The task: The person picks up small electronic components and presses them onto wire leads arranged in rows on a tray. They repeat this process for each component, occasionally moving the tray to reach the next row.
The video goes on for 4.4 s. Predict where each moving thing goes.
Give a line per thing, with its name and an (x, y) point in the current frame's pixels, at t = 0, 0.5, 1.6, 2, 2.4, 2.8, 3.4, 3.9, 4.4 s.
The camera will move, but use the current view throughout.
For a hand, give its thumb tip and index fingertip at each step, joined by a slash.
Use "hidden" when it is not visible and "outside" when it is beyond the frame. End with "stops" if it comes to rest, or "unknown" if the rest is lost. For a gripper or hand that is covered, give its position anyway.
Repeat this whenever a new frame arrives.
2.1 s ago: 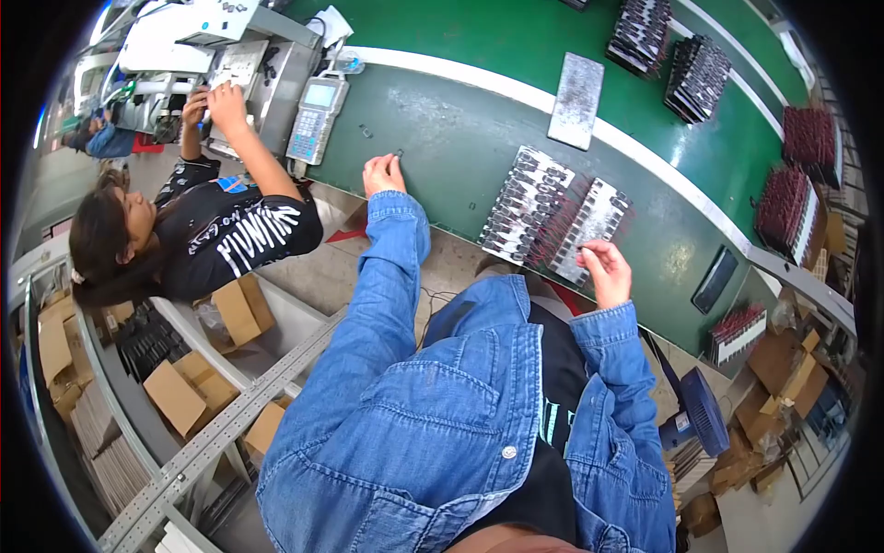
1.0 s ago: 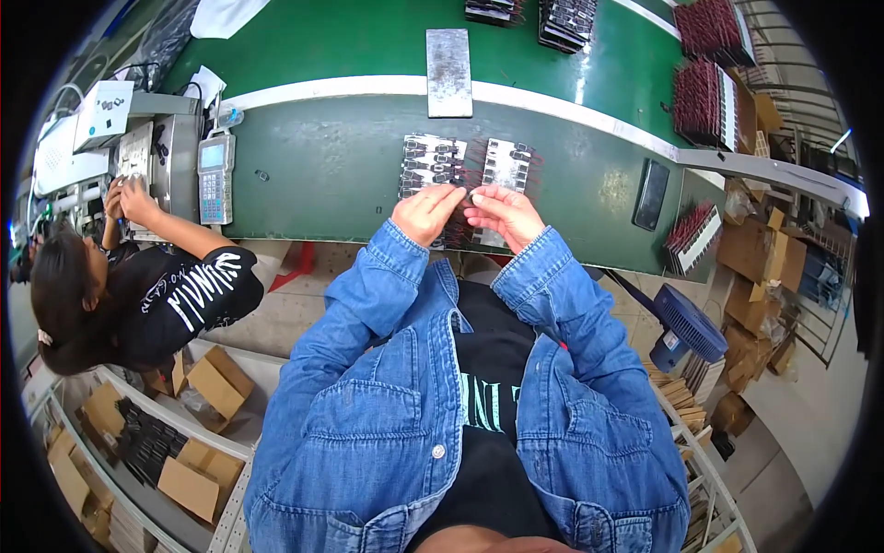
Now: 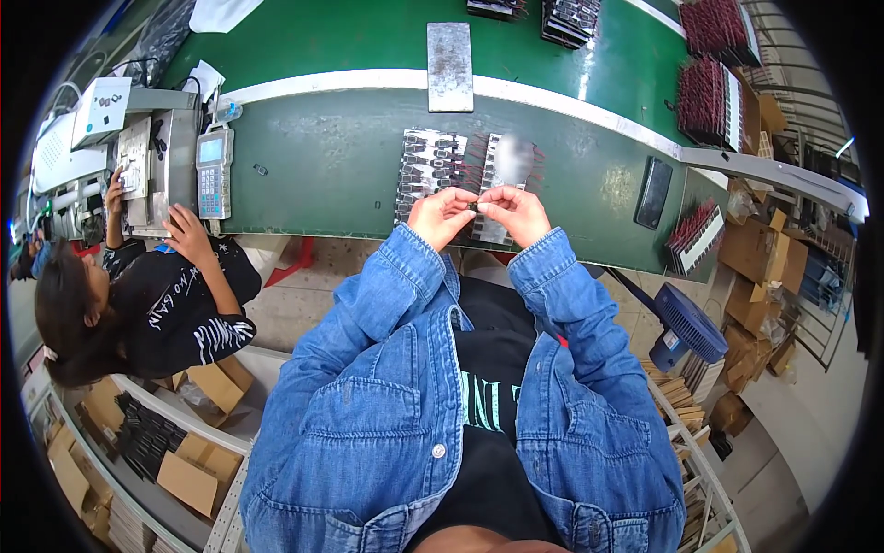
small black component: (474, 206) (476, 211) (487, 193) (506, 165) (515, 161) (515, 156) hidden hidden hidden
left hand: (471, 213)/(473, 198) (473, 219)/(473, 206) (479, 197)/(476, 190) (500, 170)/(497, 165) (506, 162)/(503, 157) (506, 160)/(504, 156) (519, 171)/(508, 173) (370, 152)/(371, 164) (270, 176)/(266, 182)
right hand: (482, 207)/(482, 202) (485, 211)/(484, 206) (532, 171)/(534, 165) (533, 177)/(538, 171) (529, 176)/(533, 173) (537, 178)/(540, 174) (541, 185)/(539, 176) (549, 173)/(547, 165) (515, 183)/(513, 175)

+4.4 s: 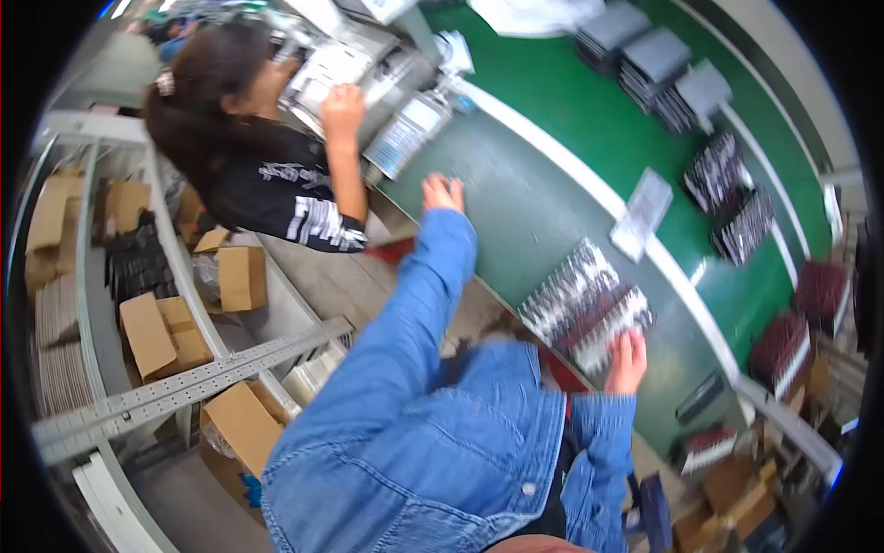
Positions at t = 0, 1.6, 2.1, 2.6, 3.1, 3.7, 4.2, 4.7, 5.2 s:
small black component: hidden hidden (611, 311) (614, 308) (608, 317) (652, 309) hidden hidden hidden
left hand: (454, 181)/(446, 182) (596, 326)/(605, 315) (598, 317)/(606, 306) (603, 315)/(611, 307) (595, 318)/(599, 315) (592, 326)/(595, 323) (523, 222)/(525, 218) (530, 226)/(534, 217) (465, 163)/(471, 157)
right hand: (627, 338)/(628, 330) (616, 333)/(615, 331) (610, 317)/(611, 313) (611, 314)/(617, 310) (601, 322)/(611, 318) (643, 315)/(647, 313) (634, 329)/(639, 323) (634, 329)/(638, 327) (631, 337)/(637, 332)

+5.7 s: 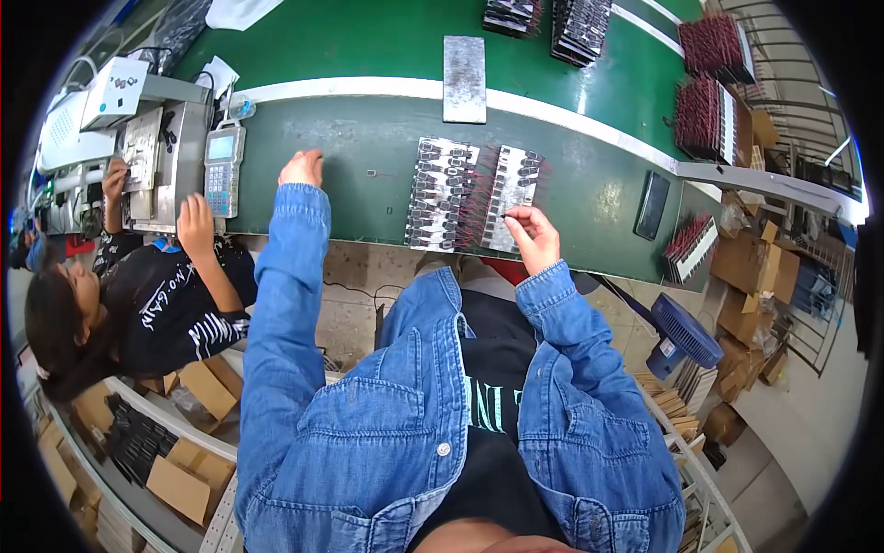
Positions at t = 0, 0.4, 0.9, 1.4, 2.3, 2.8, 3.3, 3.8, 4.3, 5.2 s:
small black component: (322, 156) (490, 202) (488, 211) (498, 214) (519, 194) (529, 186) (525, 186) hidden hidden hidden
left hand: (318, 161)/(318, 152) (487, 205)/(490, 198) (479, 209)/(490, 209) (489, 215)/(493, 215) (507, 214)/(503, 211) (491, 228)/(484, 237) unknown
right hand: (508, 221)/(509, 215) (496, 210)/(497, 203) (498, 215)/(499, 208) (503, 217)/(505, 210) (546, 212)/(547, 208) (531, 193)/(534, 190) (530, 193)/(531, 189) (527, 200)/(529, 194) (530, 203)/(533, 197) (506, 213)/(506, 202)

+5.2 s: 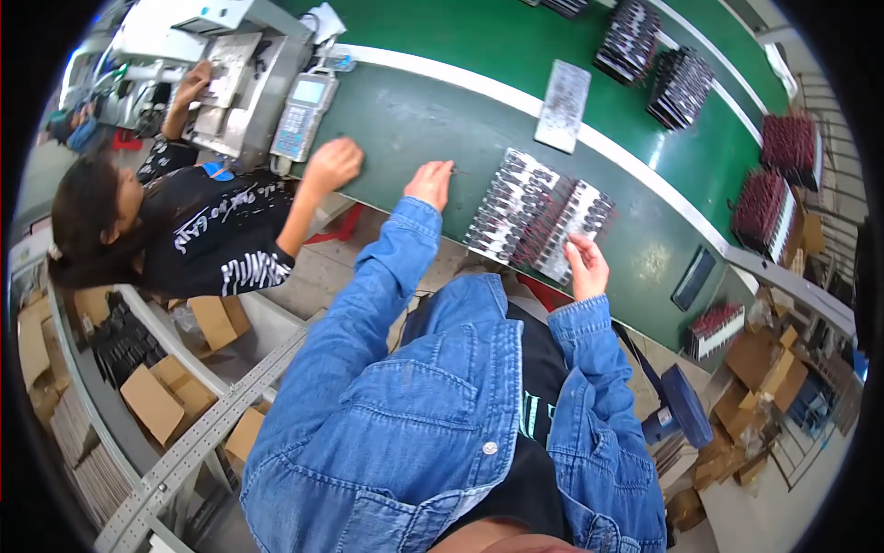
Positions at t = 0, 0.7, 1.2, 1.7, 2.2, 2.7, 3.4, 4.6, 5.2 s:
small black component: hidden (375, 158) (462, 168) (540, 234) (545, 233) (548, 244) (552, 246) (565, 245) (564, 238)
left hand: (451, 176)/(452, 167) (379, 157)/(368, 161) (457, 176)/(452, 167) (534, 240)/(539, 230) (537, 240)/(543, 226) (542, 249)/(549, 235) (547, 251)/(555, 238) (557, 251)/(563, 236) (559, 243)/(564, 233)
right hand: (567, 247)/(570, 237) (565, 245)/(567, 236) (550, 240)/(548, 231) (549, 239)/(547, 234) (554, 239)/(556, 235) (556, 249)/(558, 244) (560, 251)/(563, 242) (574, 246)/(569, 244) (568, 245)/(573, 237)

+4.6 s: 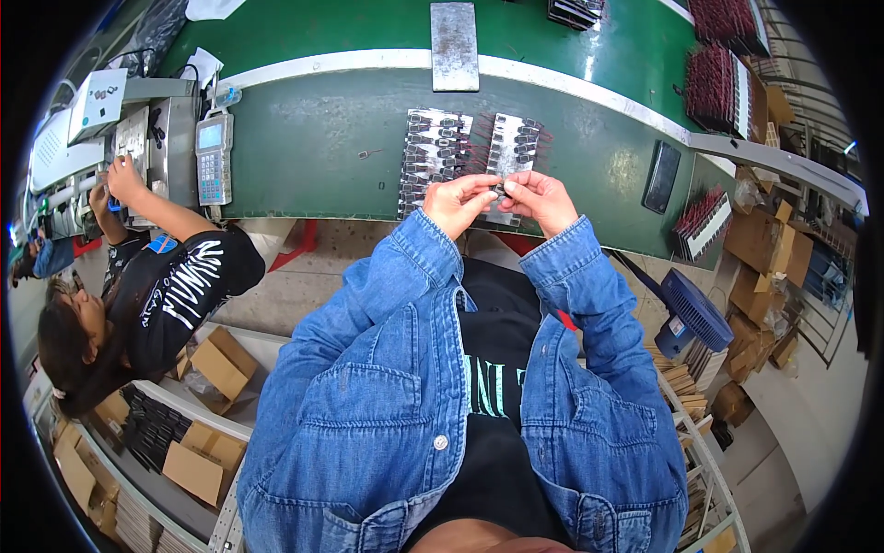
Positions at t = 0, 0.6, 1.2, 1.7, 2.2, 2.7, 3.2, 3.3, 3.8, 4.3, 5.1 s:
small black component: (500, 187) (495, 180) (526, 172) hidden hidden hidden hidden hidden hidden hidden hidden
small black component: hidden hidden (271, 159) (271, 159) (271, 159) (271, 159) (271, 159) (271, 159) (282, 146) (449, 166) (468, 175)
left hand: (492, 197)/(495, 179) (491, 188)/(493, 175) (485, 195)/(486, 181) (468, 200)/(473, 193) (318, 175)/(318, 171) (281, 158)/(282, 148) (254, 179)/(252, 177) (268, 177)/(264, 176) (288, 151)/(280, 149) (441, 170)/(440, 156) (461, 182)/(465, 169)
right hand: (509, 185)/(505, 184) (502, 186)/(504, 177) (532, 177)/(537, 173) (528, 158)/(531, 153) (514, 122)/(506, 112) (515, 115)/(507, 104) (538, 177)/(535, 171) (529, 181)/(525, 176) (498, 191)/(497, 185) (466, 163)/(462, 161) (478, 180)/(480, 175)

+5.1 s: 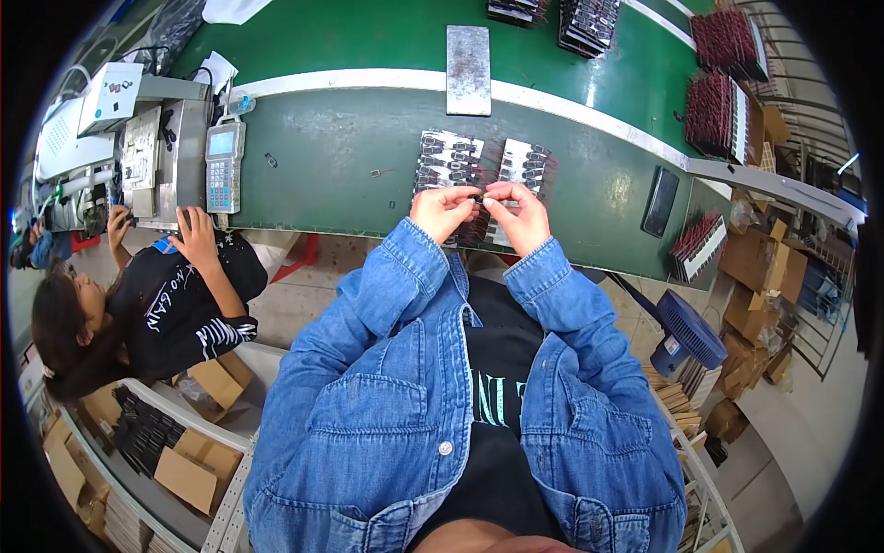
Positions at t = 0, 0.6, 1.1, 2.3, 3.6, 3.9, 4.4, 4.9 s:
small black component: hidden hidden hidden hidden hidden (284, 179) (328, 167) (429, 173)
left hand: (470, 204)/(475, 192) (477, 206)/(484, 196) (481, 209)/(487, 199) (484, 201)/(488, 195) (278, 181)/(270, 182) (285, 183)/(279, 186) (328, 171)/(328, 171) (423, 177)/(430, 170)
right hand: (488, 203)/(489, 198) (493, 206)/(494, 204) (495, 208)/(496, 204) (523, 152)/(525, 146) (518, 159)/(520, 152) (516, 158)/(512, 149) (514, 152)/(504, 145) (509, 147)/(505, 139)

